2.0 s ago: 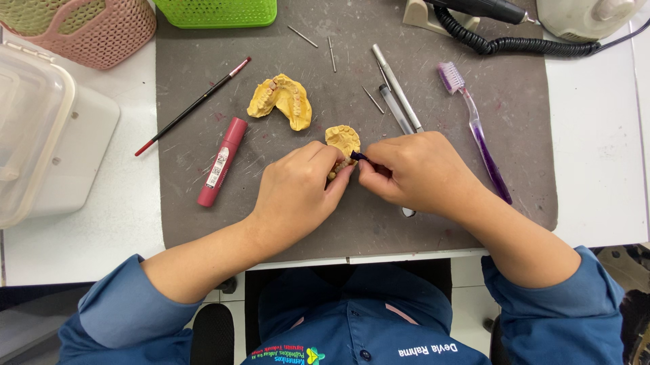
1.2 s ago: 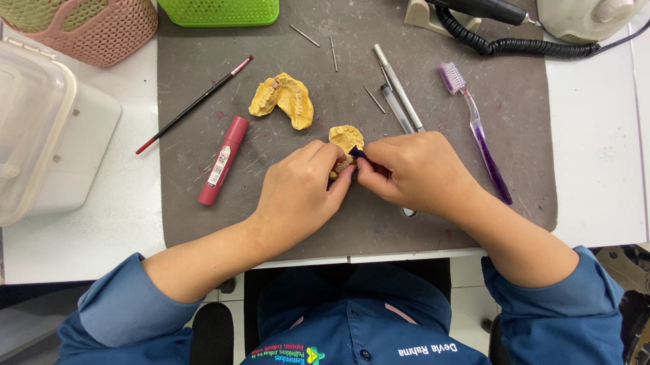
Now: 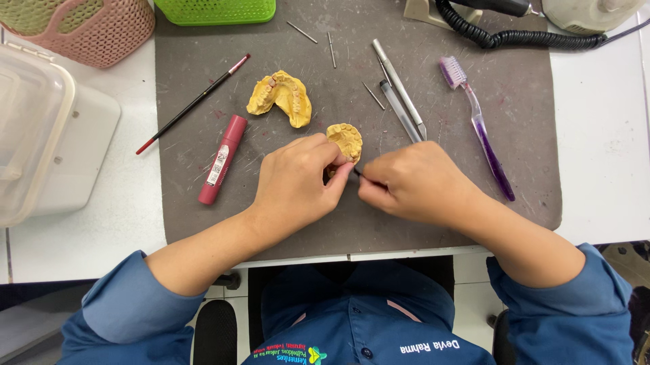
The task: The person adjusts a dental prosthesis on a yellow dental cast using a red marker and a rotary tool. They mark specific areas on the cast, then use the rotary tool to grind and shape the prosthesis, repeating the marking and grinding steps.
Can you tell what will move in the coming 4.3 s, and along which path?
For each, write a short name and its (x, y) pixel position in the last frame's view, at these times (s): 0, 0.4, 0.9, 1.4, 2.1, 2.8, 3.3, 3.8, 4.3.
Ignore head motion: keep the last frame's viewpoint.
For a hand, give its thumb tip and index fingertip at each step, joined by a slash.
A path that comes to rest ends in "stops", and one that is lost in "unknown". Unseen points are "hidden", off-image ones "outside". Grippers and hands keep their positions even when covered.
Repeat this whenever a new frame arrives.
blue and red articulating paper: (357, 172) (361, 157) (359, 152) (356, 159) (375, 149) (359, 153) (358, 154) (357, 159) (380, 156)
right hand: (363, 183)/(381, 184) (370, 169)/(385, 171) (366, 164)/(383, 169) (362, 171)/(374, 171) (384, 160)/(406, 163) (367, 166)/(380, 166) (363, 168)/(378, 168) (366, 175)/(383, 176) (388, 173)/(410, 174)

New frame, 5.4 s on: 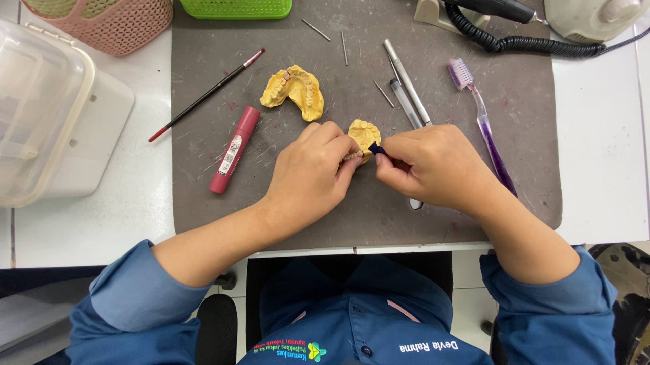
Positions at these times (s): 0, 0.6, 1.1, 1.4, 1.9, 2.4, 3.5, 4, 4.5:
blue and red articulating paper: (376, 149) (366, 142) (367, 140) (366, 141) (371, 137) (379, 144) (368, 149) (366, 153) (409, 120)
right hand: (382, 161)/(403, 167) (370, 153)/(369, 155) (370, 151)/(372, 158) (371, 154)/(375, 156) (375, 147)/(379, 150) (384, 155)/(402, 157) (373, 164)/(388, 166) (372, 168)/(389, 172) (408, 133)/(413, 134)

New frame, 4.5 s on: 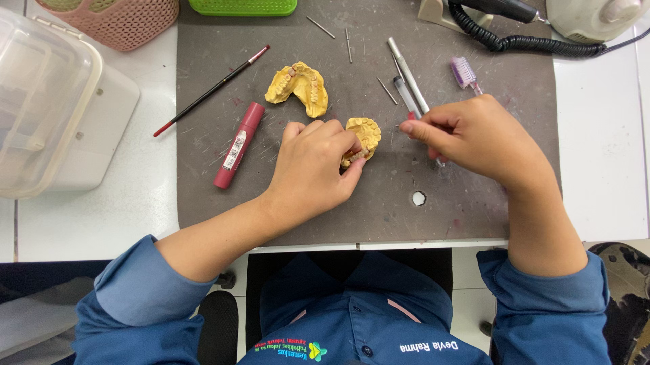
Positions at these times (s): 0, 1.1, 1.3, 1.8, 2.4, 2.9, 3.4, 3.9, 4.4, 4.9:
small yellow partial dental cast: (363, 137) (357, 126) (349, 133) (352, 127) stops
small tooth-coloured dental prosthesis: (359, 155) hidden hidden (338, 94) outside (391, 116) (391, 136) (388, 129) (391, 125) (408, 146)
black rotary handpiece with coiled cord: (493, 5) (493, 5) (493, 5) (493, 5) outside outside outside outside outside (621, 161)
left hand: (361, 164)/(354, 157) (340, 124)/(342, 119) (336, 119)/(339, 112) (344, 89)/(353, 80) outside (388, 124)/(393, 110) (389, 145)/(395, 129) (386, 136)/(394, 120) (387, 131)/(402, 115) (400, 151)/(416, 138)
right hand: (410, 131)/(415, 132) (373, 133)/(367, 124) (370, 136)/(363, 127) (379, 109)/(372, 88) outside outside outside outside outside (529, 147)/(540, 133)

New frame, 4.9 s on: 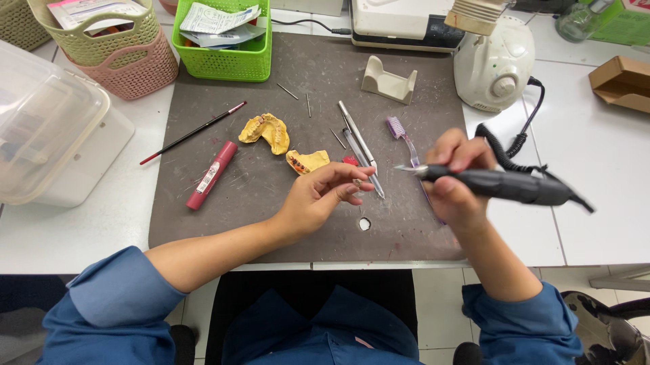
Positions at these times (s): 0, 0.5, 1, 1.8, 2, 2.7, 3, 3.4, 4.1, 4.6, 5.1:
small tooth-coloured dental prosthesis: (357, 182) (362, 196) (360, 196) stops
black rotary handpiece with coiled cord: (498, 185) (449, 241) (436, 250) (435, 253) (435, 254) (436, 250) (445, 243) (438, 248) (435, 251) (445, 242) (437, 251)
left hand: (351, 186)/(364, 177) (353, 198)/(367, 191) (352, 200)/(363, 192) (351, 200)/(359, 192) (351, 200)/(359, 191) (350, 201)/(358, 192) (349, 199)/(358, 191) (350, 199)/(358, 191) (349, 200)/(358, 190) (353, 203)/(356, 193) (351, 204)/(355, 194)
right hand: (446, 181)/(454, 171) (386, 213)/(398, 196) (373, 211)/(383, 198) (370, 212)/(380, 198) (369, 213)/(380, 199) (369, 211)/(380, 198) (378, 210)/(388, 196) (371, 212)/(382, 197) (369, 211)/(379, 198) (379, 216)/(388, 201) (371, 217)/(381, 202)

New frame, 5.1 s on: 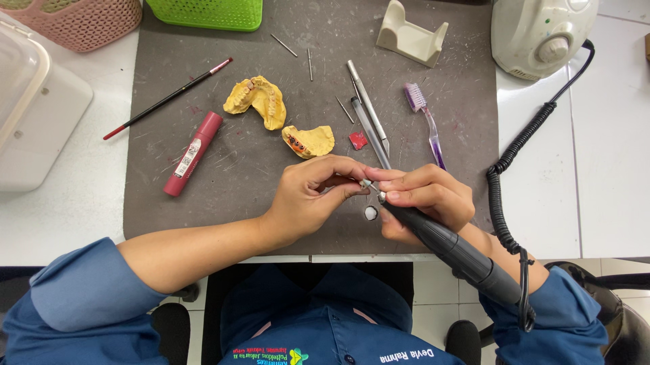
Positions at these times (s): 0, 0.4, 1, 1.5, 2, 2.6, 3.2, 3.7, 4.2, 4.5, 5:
left hand: (356, 187)/(361, 177) (355, 188)/(358, 178) (358, 190)/(351, 181) (359, 191)/(346, 186) (356, 189)/(339, 186) (353, 183)/(336, 180) (353, 182)/(339, 176) (357, 184)/(352, 173) (357, 185)/(343, 179) stops

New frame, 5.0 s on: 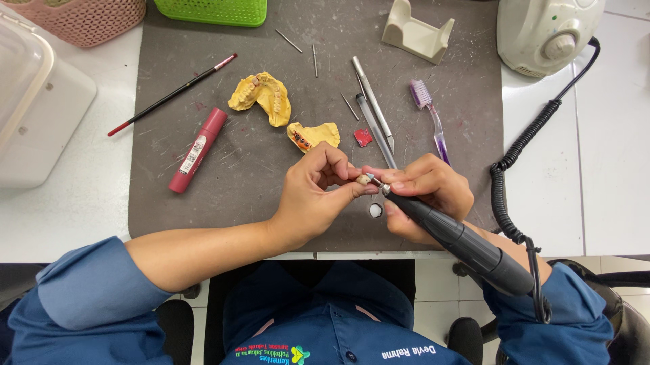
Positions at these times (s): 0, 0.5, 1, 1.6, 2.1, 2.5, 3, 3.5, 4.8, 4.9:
small tooth-coloured dental prosthesis: (363, 179) (367, 170) (372, 181) (370, 168) (367, 170) (368, 170) (367, 172) (368, 172) (359, 178) (359, 179)
black rotary handpiece with coiled cord: (459, 240) (474, 232) (465, 240) (470, 232) (454, 241) (455, 242) (457, 242) (457, 242) (470, 233) (469, 234)
left hand: (363, 185)/(346, 176) (362, 178)/(372, 162) (366, 181)/(378, 164) (363, 173)/(376, 161) (359, 175)/(369, 164) (360, 175)/(367, 165) (361, 178)/(368, 166) (360, 177)/(367, 166) (365, 186)/(343, 160) (366, 186)/(343, 161)
right hand: (387, 201)/(401, 185) (404, 195)/(417, 178) (394, 204)/(407, 186) (398, 194)/(411, 177) (382, 195)/(395, 181) (382, 198)/(395, 183) (383, 198)/(395, 183) (382, 198)/(394, 183) (389, 199)/(398, 185) (390, 199)/(399, 185)

